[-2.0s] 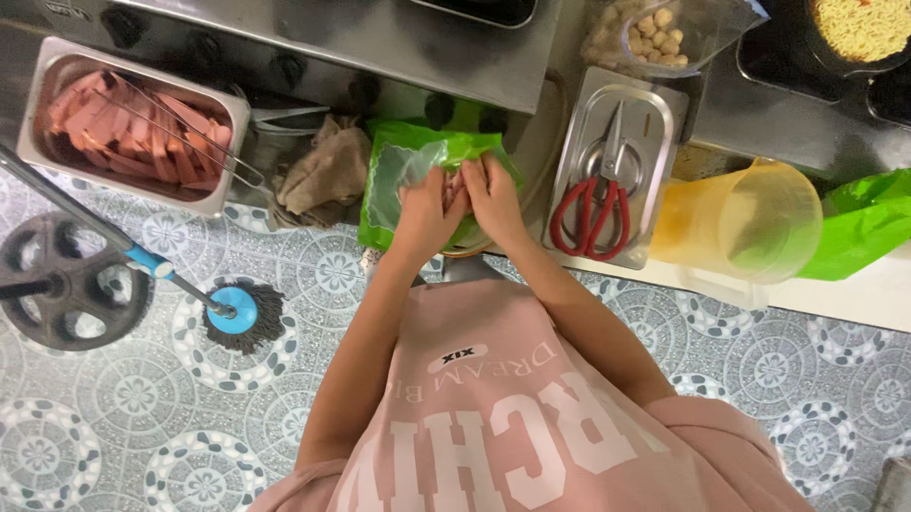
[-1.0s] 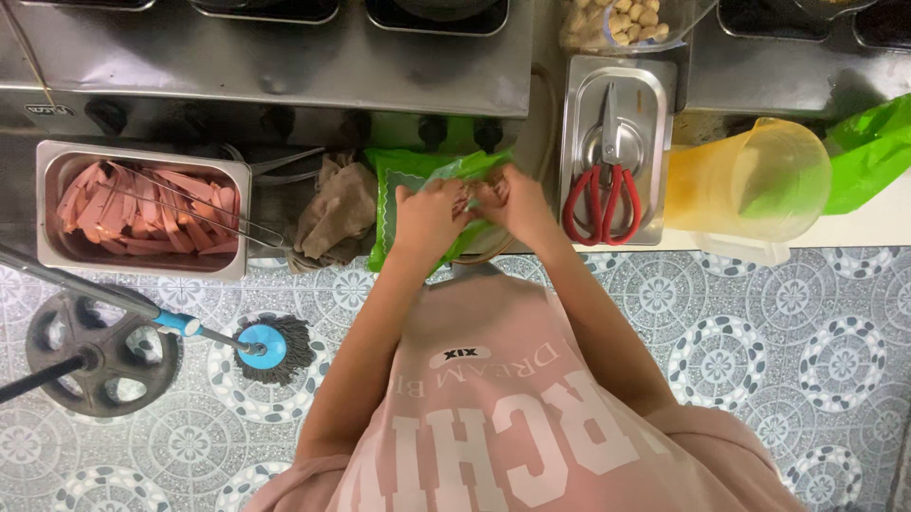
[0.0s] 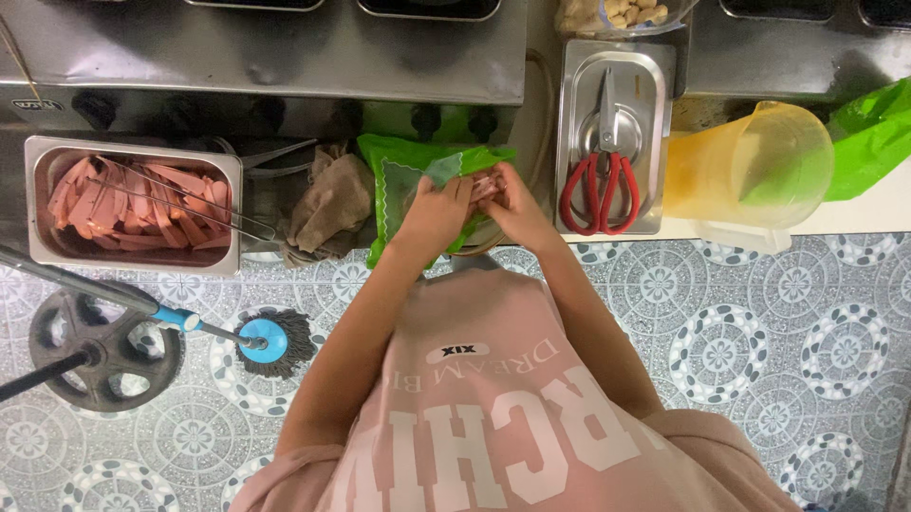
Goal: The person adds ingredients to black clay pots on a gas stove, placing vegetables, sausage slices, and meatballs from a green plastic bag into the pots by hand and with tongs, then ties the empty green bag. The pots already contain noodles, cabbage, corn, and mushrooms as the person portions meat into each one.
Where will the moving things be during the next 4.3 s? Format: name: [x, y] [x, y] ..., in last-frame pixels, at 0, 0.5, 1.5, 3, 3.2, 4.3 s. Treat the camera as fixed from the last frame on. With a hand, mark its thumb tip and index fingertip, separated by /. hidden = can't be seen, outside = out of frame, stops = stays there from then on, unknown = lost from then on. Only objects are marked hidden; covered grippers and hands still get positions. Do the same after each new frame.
clump of raw sliced meat: [483, 186] [487, 191] [491, 182] hidden hidden [423, 196]
left hand: [475, 204]/[472, 183] [470, 200]/[470, 189] [488, 200]/[476, 188] [445, 236]/[446, 188] [461, 231]/[451, 186] [385, 226]/[367, 207]
right hand: [472, 197]/[472, 158] [474, 201]/[473, 165] [480, 180]/[489, 158] [470, 206]/[471, 182] [479, 218]/[478, 180] [433, 212]/[414, 184]

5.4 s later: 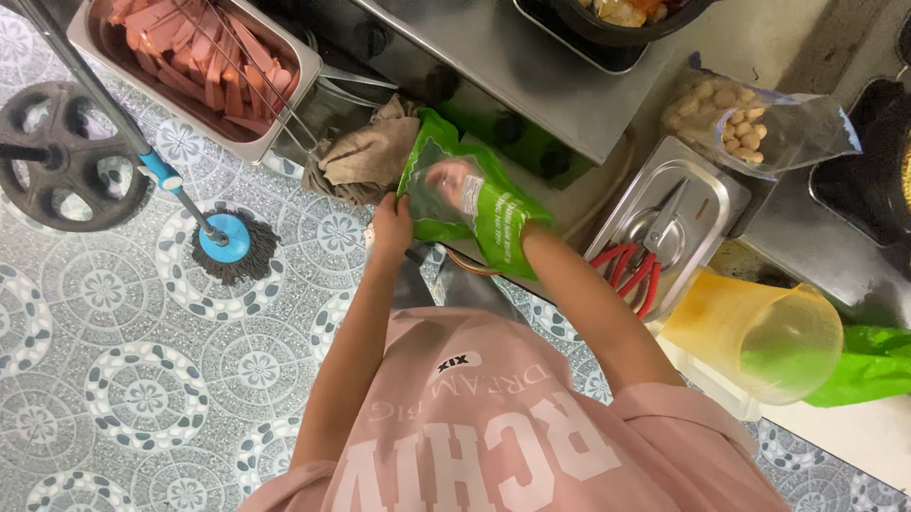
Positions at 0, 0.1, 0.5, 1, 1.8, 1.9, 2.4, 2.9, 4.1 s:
green plastic bag with clear window: [470, 193] [474, 194] [487, 197] [438, 175] [438, 175] [438, 175] [472, 218] [477, 227] [477, 227]
clump of raw sliced meat: [448, 181] [457, 181] [471, 212] [471, 212] [471, 212] [471, 212] [471, 212] [471, 212] hidden
raw meat slice: hidden hidden [586, 233] outside outside stops
raw meat slice: hidden hidden hidden hidden hidden hidden hidden [523, 153] outside
left hand: [406, 183]/[406, 188] [407, 184]/[407, 188] [415, 193]/[402, 195] [386, 86]/[386, 61] [378, 78]/[379, 56] [408, 125]/[413, 99] [518, 292]/[538, 287] [490, 180]/[503, 155] outside
right hand: [434, 187]/[432, 185] [446, 189]/[447, 190] [578, 235]/[577, 240] outside outside [571, 132]/[554, 123] [501, 287]/[503, 270] [505, 183]/[509, 167] outside

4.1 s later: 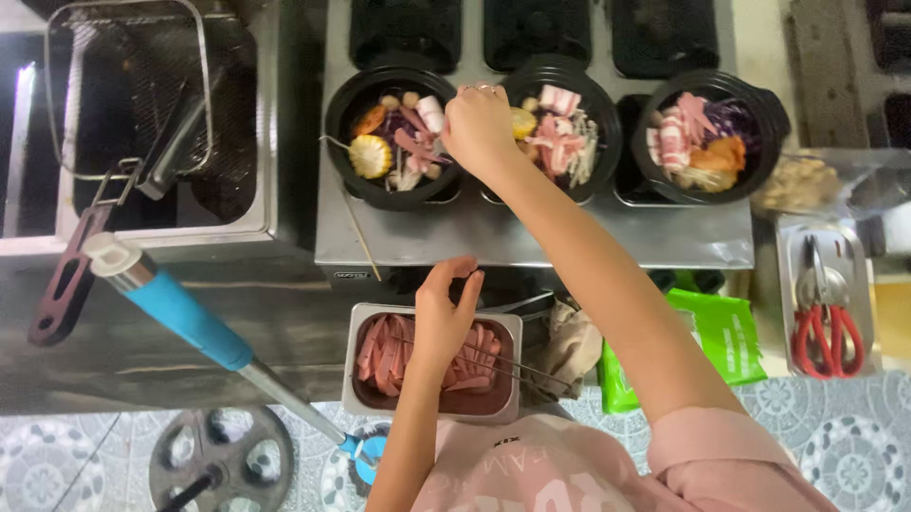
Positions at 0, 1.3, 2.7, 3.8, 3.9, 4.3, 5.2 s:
green plastic bag with clear window: [686, 346] [626, 344] [619, 357] [623, 355] [623, 353] [634, 351] [632, 359]
raw meat slice: [463, 97] [465, 158] stops
left hand: [479, 274]/[471, 262] [681, 361]/[657, 347] [652, 346]/[645, 330] [633, 351]/[646, 340] [633, 348]/[646, 339] [630, 343]/[645, 333] [631, 364]/[628, 345]
right hand: [452, 124]/[458, 126] [689, 383]/[674, 371] [654, 340]/[649, 325] [602, 339]/[602, 329] [601, 334]/[602, 324] [637, 316]/[635, 315] [642, 356]/[638, 349]

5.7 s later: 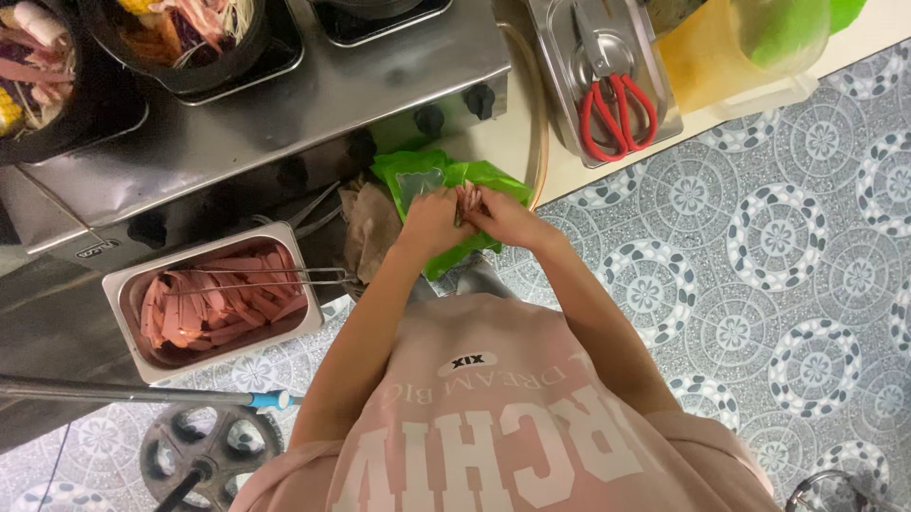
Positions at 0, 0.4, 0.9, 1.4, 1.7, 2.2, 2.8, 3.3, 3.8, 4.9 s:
clump of raw sliced meat: [467, 201] [464, 215] [470, 192] [474, 185] [481, 184] [486, 188] [492, 190] [500, 200] [488, 166] [488, 187]
left hand: [472, 227]/[457, 206] [459, 213]/[461, 209] [477, 182]/[461, 194] [481, 177]/[470, 187] [485, 176]/[474, 177] [493, 182]/[480, 184] [504, 180]/[485, 176] [511, 191]/[493, 184] [490, 155]/[475, 159] [482, 195]/[477, 175]
right hand: [462, 212]/[466, 203] [466, 225]/[468, 216] [474, 206]/[480, 194] [481, 200]/[482, 191] [494, 193]/[480, 180] [505, 193]/[486, 190] [503, 178]/[489, 188] [500, 183]/[486, 191] [496, 156]/[481, 155] [514, 167]/[503, 170]

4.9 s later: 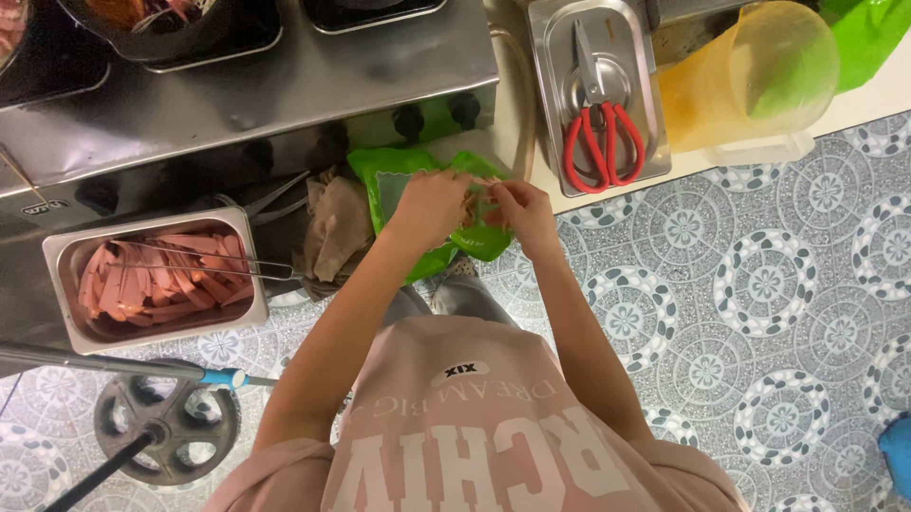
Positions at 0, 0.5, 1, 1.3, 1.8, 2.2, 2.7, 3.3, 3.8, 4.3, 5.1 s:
green plastic bag with clear window: [427, 208] [427, 208] [427, 208] [427, 208] [427, 208] [427, 208] [427, 208] [438, 223] [431, 218] stops
clump of raw sliced meat: [468, 203] [461, 194] [434, 231] stops
thin raw meat strip: [487, 183] [486, 187] [455, 101] [283, 68] outside outside stops
left hand: [463, 209]/[461, 188] [477, 202]/[469, 174] [448, 179]/[447, 148] [285, 132]/[279, 116] [105, 123]/[109, 118] [144, 112]/[145, 106] [405, 216]/[402, 202] [447, 218]/[441, 190] [430, 208]/[427, 188] stops
right hand: [499, 186]/[488, 187] [502, 189]/[491, 179] [498, 106]/[490, 95] [333, 57]/[322, 49] outside [78, 13]/outside [549, 210]/[547, 196] [493, 239]/[482, 216] [448, 212]/[452, 203] [469, 215]/[465, 206] [449, 199]/[450, 183]

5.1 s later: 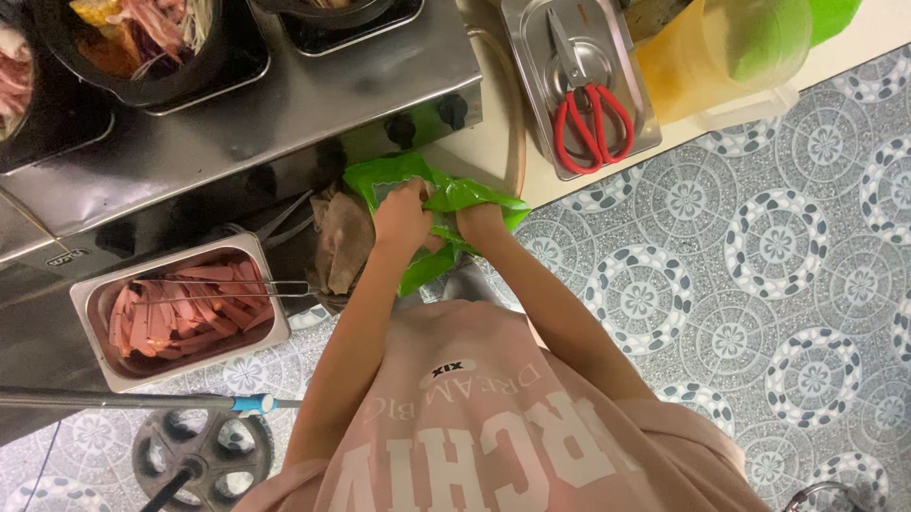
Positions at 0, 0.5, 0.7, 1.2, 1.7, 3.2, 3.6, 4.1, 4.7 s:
green plastic bag with clear window: [430, 216] [436, 196] [409, 189] [409, 189] [409, 189] [442, 202] [445, 197] [436, 196] [444, 194]
clump of raw sliced meat: [434, 239] [434, 239] [434, 239] [434, 239] [434, 239] [434, 239] [420, 208] [411, 205] [418, 196]
small raw meat piece: hidden [482, 165] [362, 95] outside outside hidden hidden hidden hidden
left hand: [425, 212]/[425, 195] [458, 184]/[448, 169] [452, 177]/[445, 161] [146, 163]/[148, 162] [219, 158]/[224, 156] [402, 248]/[400, 221] [424, 275]/[392, 225] [412, 267]/[380, 217] [410, 264]/[381, 217]
right hand: [448, 196]/[448, 181] [498, 166]/[488, 166] [393, 93]/[385, 108] [66, 22]/outside [215, 81]/[190, 63] [444, 207]/[435, 195] [432, 222]/[421, 215] [412, 219]/[405, 220] [444, 179]/[439, 182]

